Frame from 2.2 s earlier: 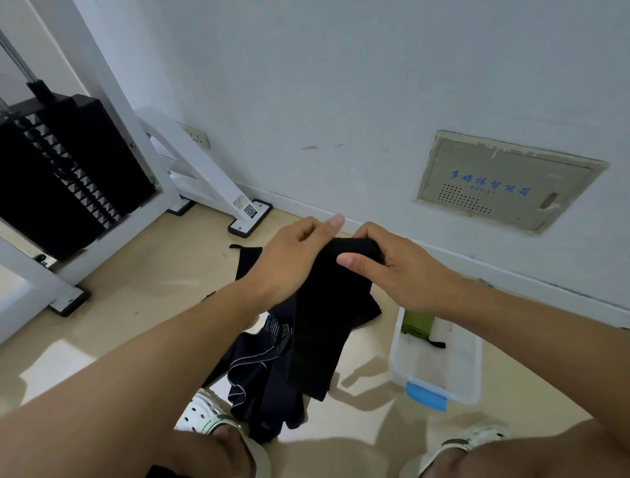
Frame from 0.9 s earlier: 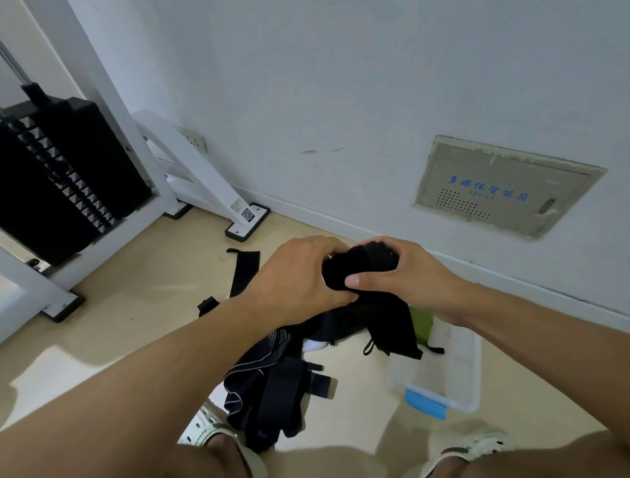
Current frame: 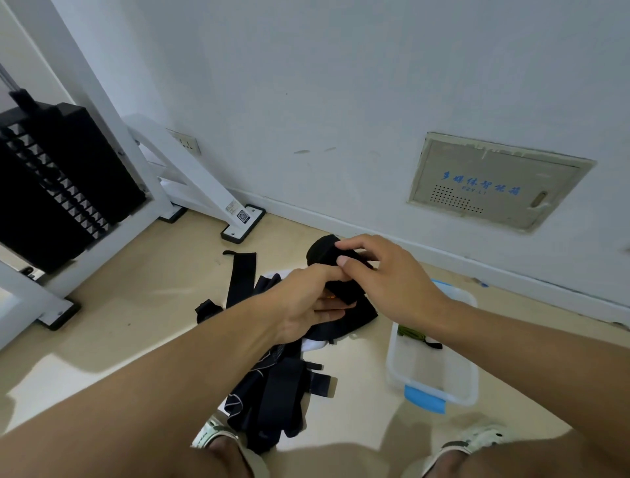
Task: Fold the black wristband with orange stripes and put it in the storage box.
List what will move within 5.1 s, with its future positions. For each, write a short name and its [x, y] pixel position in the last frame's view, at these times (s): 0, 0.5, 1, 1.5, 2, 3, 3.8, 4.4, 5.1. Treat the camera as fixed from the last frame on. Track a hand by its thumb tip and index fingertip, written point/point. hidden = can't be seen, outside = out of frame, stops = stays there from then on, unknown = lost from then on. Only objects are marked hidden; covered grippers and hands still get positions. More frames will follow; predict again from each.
black wristband with orange stripes: [333, 261] [343, 255] [341, 274] [342, 268] [348, 267] [339, 261] [337, 264] [358, 276] [363, 266]
left hand: [350, 277]/[359, 280] [354, 297]/[360, 270] [354, 309]/[329, 289] [351, 287]/[317, 227] [365, 285]/[351, 252] [361, 249]/[355, 262] [344, 289]/[337, 281] [363, 303]/[357, 254] [357, 299]/[349, 246]
right hand: [341, 258]/[334, 246] [334, 268]/[343, 234] [336, 309]/[339, 260] [349, 292]/[331, 247] [342, 300]/[337, 225] [331, 300]/[336, 229] [336, 303]/[325, 227] [356, 293]/[350, 264] [357, 289]/[352, 239]

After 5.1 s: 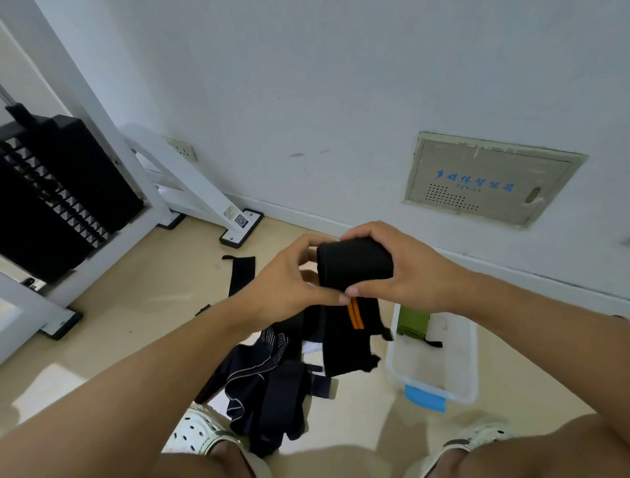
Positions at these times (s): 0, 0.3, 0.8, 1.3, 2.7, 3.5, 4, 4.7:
black wristband with orange stripes: [354, 268] [348, 271] [343, 266] [343, 261] [344, 281] [369, 284] [440, 322] [432, 320]
left hand: [349, 301]/[340, 249] [345, 267]/[335, 239] [338, 275]/[330, 233] [328, 244]/[338, 249] [349, 254]/[332, 234] [365, 262]/[362, 252] [396, 311]/[382, 273] [404, 318]/[391, 295]
right hand: [348, 291]/[342, 242] [345, 304]/[330, 233] [346, 288]/[340, 245] [352, 285]/[343, 238] [340, 239]/[335, 266] [369, 287]/[360, 262] [447, 338]/[442, 308] [438, 326]/[437, 310]

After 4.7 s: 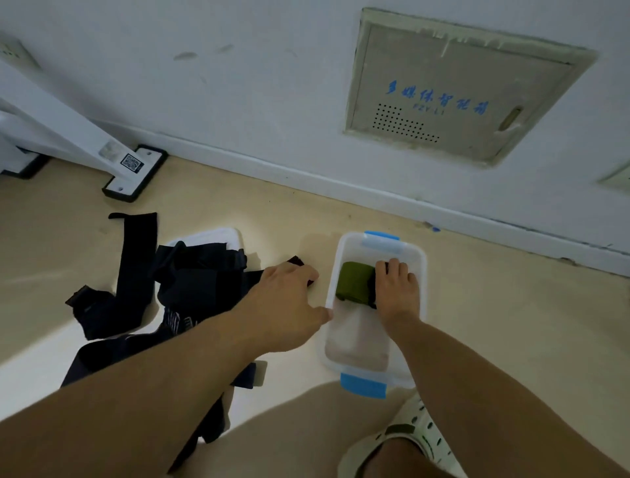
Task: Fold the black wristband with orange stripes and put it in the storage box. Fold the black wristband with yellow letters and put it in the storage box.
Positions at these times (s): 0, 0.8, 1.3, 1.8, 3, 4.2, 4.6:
black wristband with orange stripes: [376, 290] [386, 285] [376, 305] stops
black wristband with yellow letters: [197, 286] [197, 286] [197, 286] [203, 293] [174, 174] [187, 257] [148, 210]
left hand: [333, 309]/[319, 272] [336, 326]/[329, 273] [283, 329]/[276, 297] [154, 343]/[155, 307] [142, 297]/[143, 223] [80, 225]/[61, 200] [62, 210]/[104, 221]
right hand: [383, 292]/[383, 272] [368, 320]/[376, 284] [361, 260]/[344, 229] [211, 327]/[235, 286] [103, 93]/[71, 102] [175, 251]/[171, 234] [109, 297]/[69, 274]

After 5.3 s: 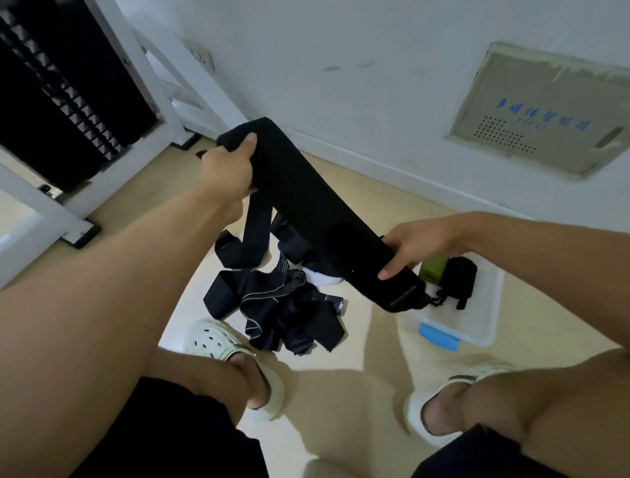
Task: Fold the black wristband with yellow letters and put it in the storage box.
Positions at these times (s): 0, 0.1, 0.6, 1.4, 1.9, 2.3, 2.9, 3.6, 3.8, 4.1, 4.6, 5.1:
black wristband with yellow letters: [320, 217] [329, 227] [379, 280] [358, 259] [296, 259] [278, 202] [279, 212] [324, 218] [312, 185] [317, 156] [328, 195] [331, 182]
black wristband with yellow letters: [317, 321] [317, 321] [317, 321] [317, 321] [317, 321] [317, 321] [318, 318] [413, 222] [368, 197] [364, 195] [390, 159] [400, 164]
left hand: [253, 133]/[254, 144] [261, 163]/[264, 185] [319, 246]/[345, 210] [332, 254]/[316, 252] [307, 231]/[291, 234] [269, 175]/[264, 177] [269, 187]/[271, 194] [309, 189]/[312, 192] [317, 182]/[334, 185] [336, 163]/[340, 162] [324, 178]/[327, 184] [318, 158]/[323, 163]
right hand: [384, 280]/[372, 274] [384, 267]/[380, 263] [351, 267]/[349, 251] [387, 252]/[384, 238] [359, 218]/[360, 205] [311, 318]/[315, 306] [321, 307]/[324, 310] [403, 146]/[390, 140] [372, 185]/[353, 160] [363, 209]/[350, 189] [380, 171]/[376, 144] [383, 167]/[372, 160]

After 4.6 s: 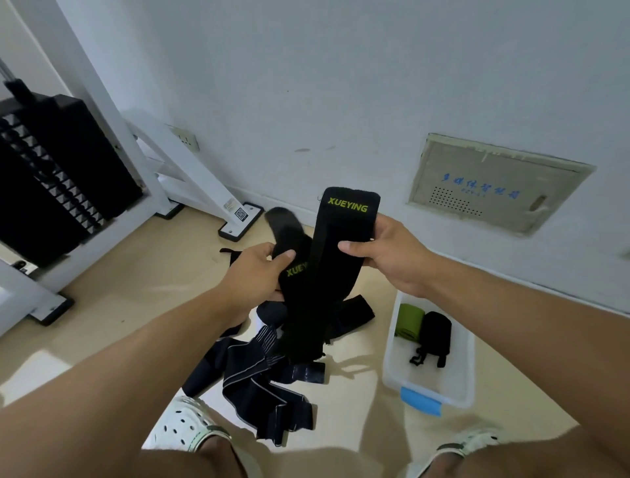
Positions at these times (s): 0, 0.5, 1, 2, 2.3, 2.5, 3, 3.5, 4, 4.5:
black wristband with yellow letters: [294, 271] [296, 260] [298, 270] [296, 291] [288, 295] [287, 302] [304, 298] [330, 296] [327, 299] [334, 297]
black wristband with yellow letters: [340, 246] [346, 254] [336, 300] [329, 291] [316, 293] [317, 296] [338, 296] [340, 297] [335, 301] [342, 300]
left hand: [292, 253]/[296, 257] [286, 238]/[291, 240] [294, 242]/[303, 241] [311, 247]/[302, 250] [307, 252]/[300, 252] [306, 258]/[303, 257] [309, 263]/[300, 223] [312, 272]/[332, 258] [315, 268]/[336, 265] [338, 263]/[343, 264]
right hand: [341, 247]/[335, 224] [342, 245]/[332, 239] [330, 255]/[321, 247] [352, 202]/[325, 233] [326, 252]/[322, 264] [327, 251]/[324, 252] [353, 210]/[352, 217] [332, 226]/[332, 225] [337, 219]/[335, 219] [340, 214]/[338, 214]

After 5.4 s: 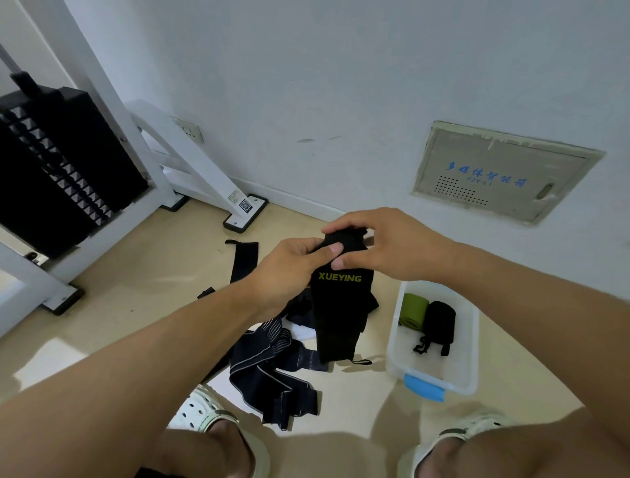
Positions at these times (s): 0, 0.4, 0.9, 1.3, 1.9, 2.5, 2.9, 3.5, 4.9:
black wristband with yellow letters: [336, 291] [336, 285] [335, 284] [342, 284] [343, 290] [332, 275] [326, 263] [342, 265] [353, 250]
black wristband with yellow letters: [342, 291] [341, 285] [340, 284] [345, 284] [346, 290] [334, 275] [328, 263] [344, 265] [355, 250]
left hand: [340, 245]/[346, 257] [336, 244]/[314, 236] [330, 270]/[319, 259] [336, 268]/[333, 226] [340, 274]/[337, 264] [320, 244]/[326, 261] [314, 235]/[322, 249] [329, 264]/[327, 247] [334, 232]/[329, 232]
right hand: [331, 268]/[322, 235] [340, 255]/[339, 221] [345, 254]/[339, 229] [342, 241]/[347, 226] [346, 271]/[346, 260] [337, 287]/[327, 242] [331, 267]/[317, 230] [335, 243]/[343, 235] [342, 263]/[338, 229]

